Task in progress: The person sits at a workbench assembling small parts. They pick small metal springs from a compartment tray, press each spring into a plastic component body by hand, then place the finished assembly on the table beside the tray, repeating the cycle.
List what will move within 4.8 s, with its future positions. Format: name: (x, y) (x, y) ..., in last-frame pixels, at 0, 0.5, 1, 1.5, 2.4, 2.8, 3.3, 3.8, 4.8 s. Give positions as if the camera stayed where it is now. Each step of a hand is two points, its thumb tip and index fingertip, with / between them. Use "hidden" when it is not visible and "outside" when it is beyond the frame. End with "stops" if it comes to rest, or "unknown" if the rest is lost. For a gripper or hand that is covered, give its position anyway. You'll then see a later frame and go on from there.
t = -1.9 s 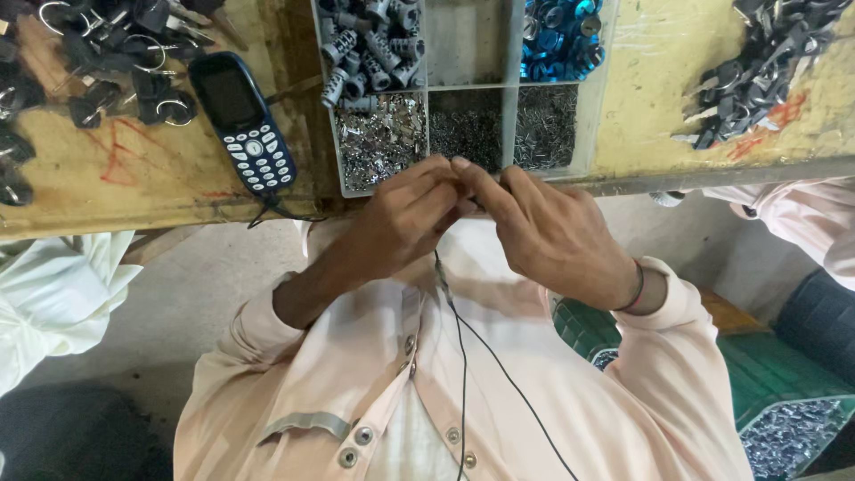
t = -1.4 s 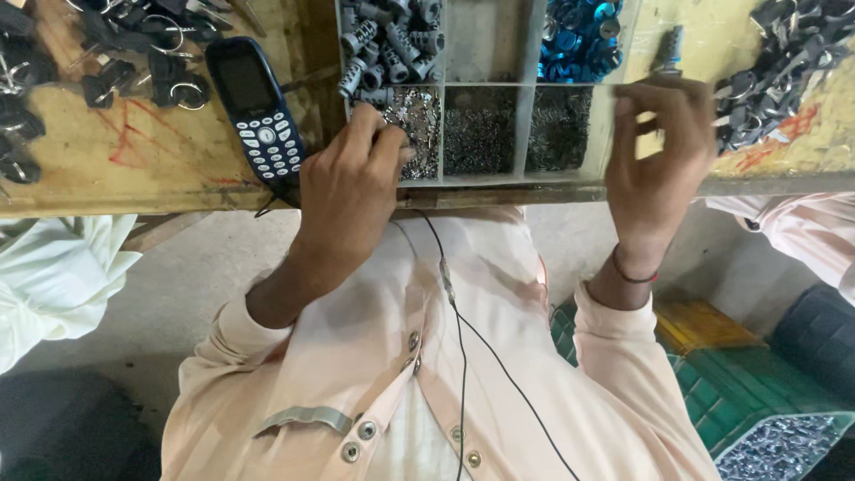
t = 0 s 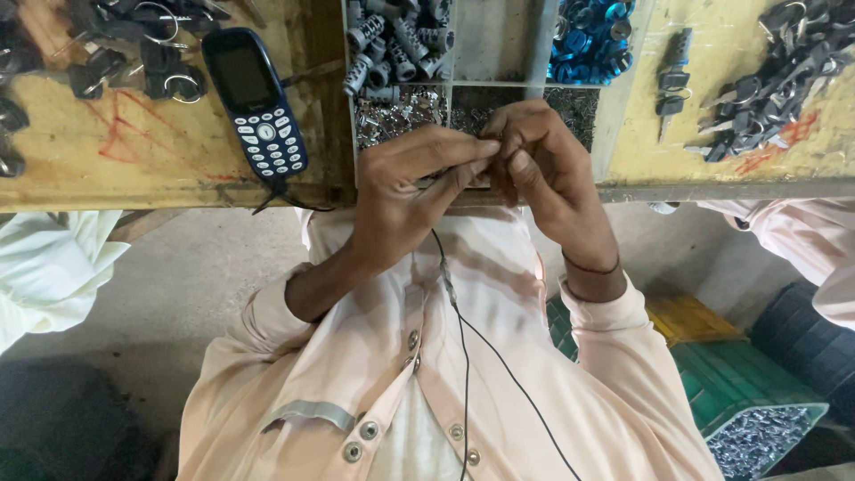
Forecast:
left hand: (478, 163)/(491, 143) (488, 171)/(495, 153) (494, 178)/(499, 165) (490, 173)/(490, 166) (503, 200)/(511, 191) (492, 200)/(496, 189) (464, 204)/(471, 201) (486, 187)/(475, 187) (490, 191)/(498, 178)
right hand: (517, 153)/(510, 150) (511, 159)/(501, 155) (518, 171)/(522, 149) (581, 137)/(588, 130) (522, 205)/(528, 204) (506, 195)/(522, 189) (456, 81)/(471, 54) (512, 177)/(505, 157) (607, 42)/(621, 45)

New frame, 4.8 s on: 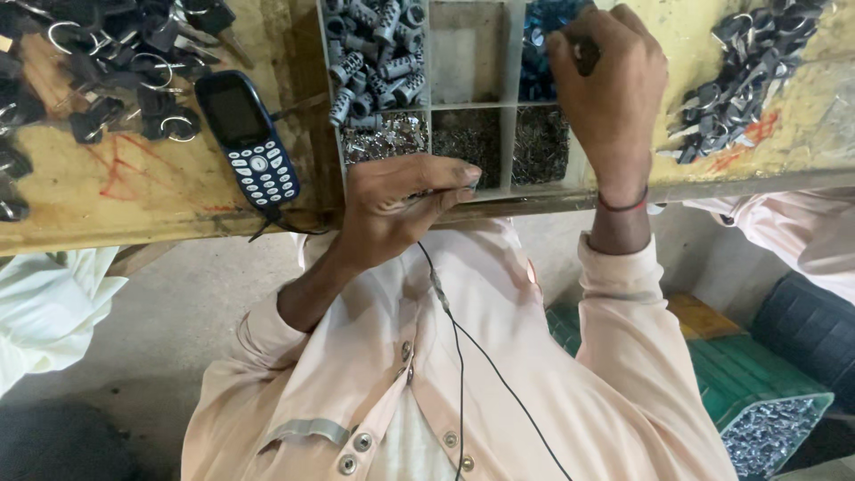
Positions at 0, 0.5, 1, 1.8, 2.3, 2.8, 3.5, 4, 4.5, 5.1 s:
pair of black-headed keys on a ring: (634, 99) (634, 99) (634, 99) (580, 161) (486, 164) hidden hidden hidden hidden hidden
grey lock cylinder with blue cap: (637, 58) (637, 58) (637, 58) (572, 121) (448, 124) hidden hidden hidden hidden hidden
grey slotted lock cylinder: (469, 184) (485, 185) (470, 207) (483, 200) (458, 192) hidden hidden hidden hidden hidden
blue metal lock cap: hidden (503, 185) (479, 206) (496, 201) (473, 191) hidden hidden hidden hidden hidden
left hand: (461, 189)/(467, 176) (461, 215)/(477, 190) (464, 225)/(482, 182) (474, 207)/(495, 182) (468, 201)/(463, 170) (436, 222)/(433, 212) (397, 174)/(388, 167) (405, 175)/(407, 159) (458, 199)/(468, 181) (461, 198)/(469, 174)
right hand: (563, 42)/(576, 43) (517, 197)/(509, 172) (486, 215)/(489, 170) (563, 174)/(611, 157) (474, 222)/(522, 171) (521, 224)/(510, 169) (460, 160)/(467, 148) (479, 164)/(477, 165) (478, 190)/(474, 185) (484, 187)/(477, 183)

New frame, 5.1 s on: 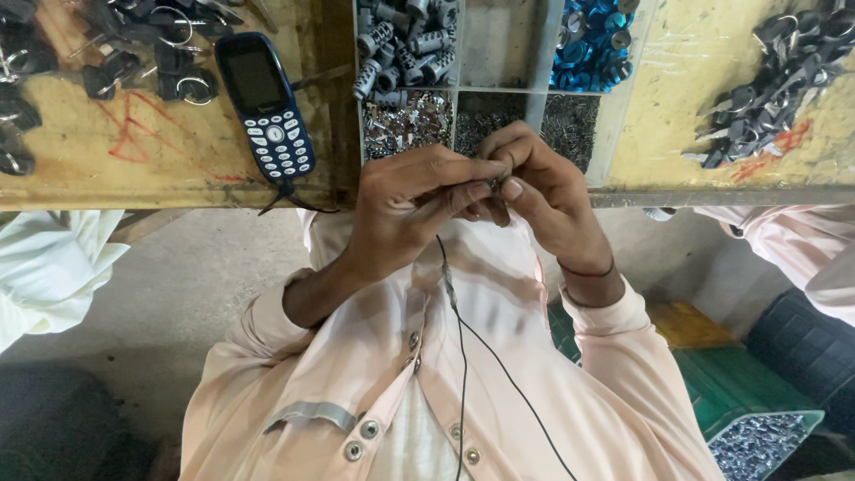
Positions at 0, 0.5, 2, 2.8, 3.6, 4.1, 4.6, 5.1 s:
grey slotted lock cylinder: hidden hidden hidden hidden hidden hidden (496, 159) (491, 176)
left hand: (484, 191)/(496, 167) (470, 183)/(483, 172) (484, 173)/(486, 166) (495, 194)/(501, 185) (488, 197)/(487, 185) (461, 197)/(470, 194) (470, 188)/(473, 185) (482, 186)/(471, 183)
right hand: (507, 182)/(500, 178) (511, 169)/(513, 152) (561, 159)/(570, 152) (507, 201)/(518, 192) (505, 191)/(519, 180) (468, 47)/(493, 35) (497, 173)/(495, 135) (515, 175)/(500, 159)

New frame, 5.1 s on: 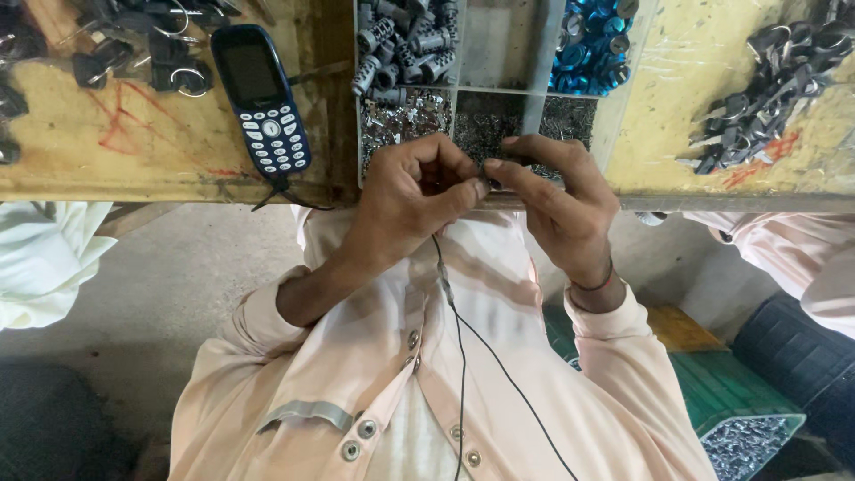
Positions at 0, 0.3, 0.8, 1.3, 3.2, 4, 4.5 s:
grey slotted lock cylinder: (489, 179) (493, 174) (487, 176) (490, 181) (487, 160) (619, 95) (690, 60)
blue metal lock cap: hidden hidden hidden hidden (485, 164) (492, 201) (545, 164)
left hand: (480, 189)/(468, 185) (482, 185)/(470, 180) (482, 184)/(468, 178) (482, 183)/(488, 170) (482, 166)/(500, 143) (481, 207)/(494, 185) (413, 160)/(403, 136)
right hand: (513, 178)/(498, 162) (513, 176)/(505, 159) (510, 177)/(502, 160) (570, 48)/(581, 36) outside (519, 209)/(511, 136) (674, 127)/(682, 65)

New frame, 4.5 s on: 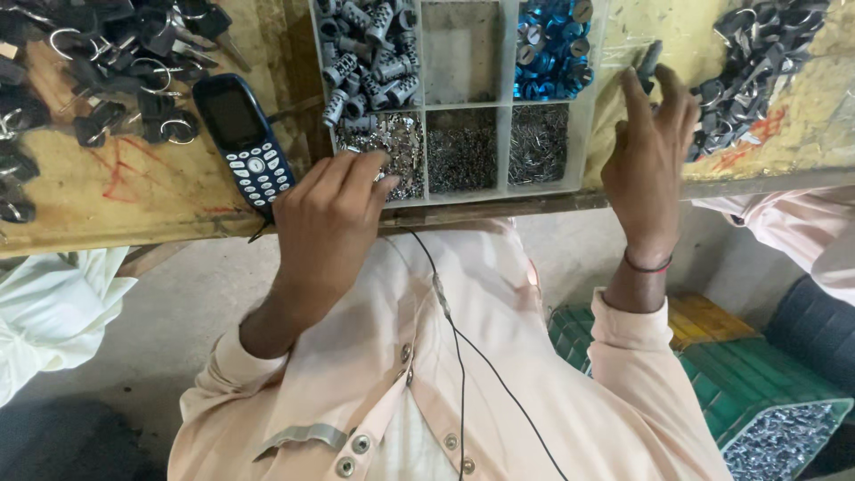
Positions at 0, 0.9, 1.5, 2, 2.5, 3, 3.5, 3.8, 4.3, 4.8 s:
blue metal lock cap: (527, 170) (640, 71) stops
left hand: (393, 181)/(380, 160) (380, 182)/(385, 158) (460, 190)/(469, 173) (461, 194)/(459, 179) (445, 176)/(444, 170) (454, 186)/(460, 177) (456, 191)/(457, 181) (453, 213)/(459, 205) (441, 192)/(446, 186) (452, 191)/(446, 189)
right hand: (649, 122)/(645, 62) (482, 153)/(485, 148) (491, 187)/(488, 179) (474, 182)/(497, 142) (545, 161)/(552, 156) (483, 188)/(492, 181) (479, 196)/(493, 184) (470, 210)/(474, 197) (407, 45)/(388, 12) (481, 168)/(461, 154)

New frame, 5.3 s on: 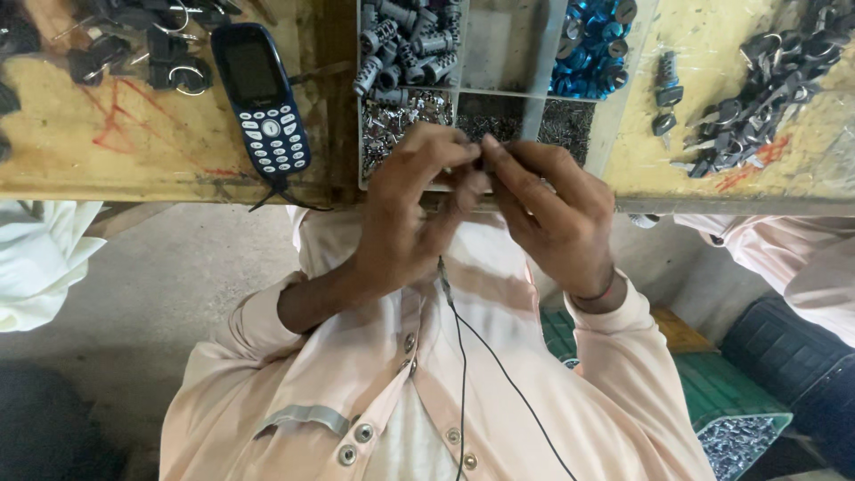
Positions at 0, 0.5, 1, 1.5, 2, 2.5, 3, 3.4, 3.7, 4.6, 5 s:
grey slotted lock cylinder: (667, 65) (667, 65) (667, 65) (667, 65) (667, 65) (597, 127) (555, 151) (502, 195) hidden hidden hidden
blue metal lock cap: (668, 81) (668, 81) (668, 81) (668, 81) (668, 81) (604, 137) (551, 155) (503, 197) hidden hidden hidden
pair of black-headed keys on a ring: (665, 111) (665, 111) (665, 111) (665, 111) (665, 111) (606, 170) (539, 183) (524, 218) hidden hidden hidden
grey slotted lock cylinder: (481, 162) (487, 166) (492, 166) (494, 191) (490, 198) (496, 192) (489, 195) (536, 259) hidden hidden hidden
blue metal lock cap: hidden hidden (561, 143) (506, 188) (505, 201) (510, 193) (522, 220) (531, 241) hidden hidden hidden
left hand: (475, 186)/(463, 164) (480, 178)/(485, 162) (481, 189)/(496, 170) (494, 207)/(482, 200) (487, 201)/(507, 178) (495, 202)/(512, 173) (491, 206)/(498, 180) (488, 211)/(484, 202) (414, 157)/(406, 142) (451, 157)/(460, 142) (480, 163)/(487, 149)
right hand: (497, 177)/(484, 143) (574, 43)/(581, 30) (560, 141)/(557, 115) (516, 189)/(517, 168) (646, 148)/(640, 123) (585, 180)/(642, 163) (512, 193)/(559, 187) (495, 265)/(477, 189) (498, 147)/(513, 128) (498, 141)/(501, 134) (504, 151)/(482, 151)

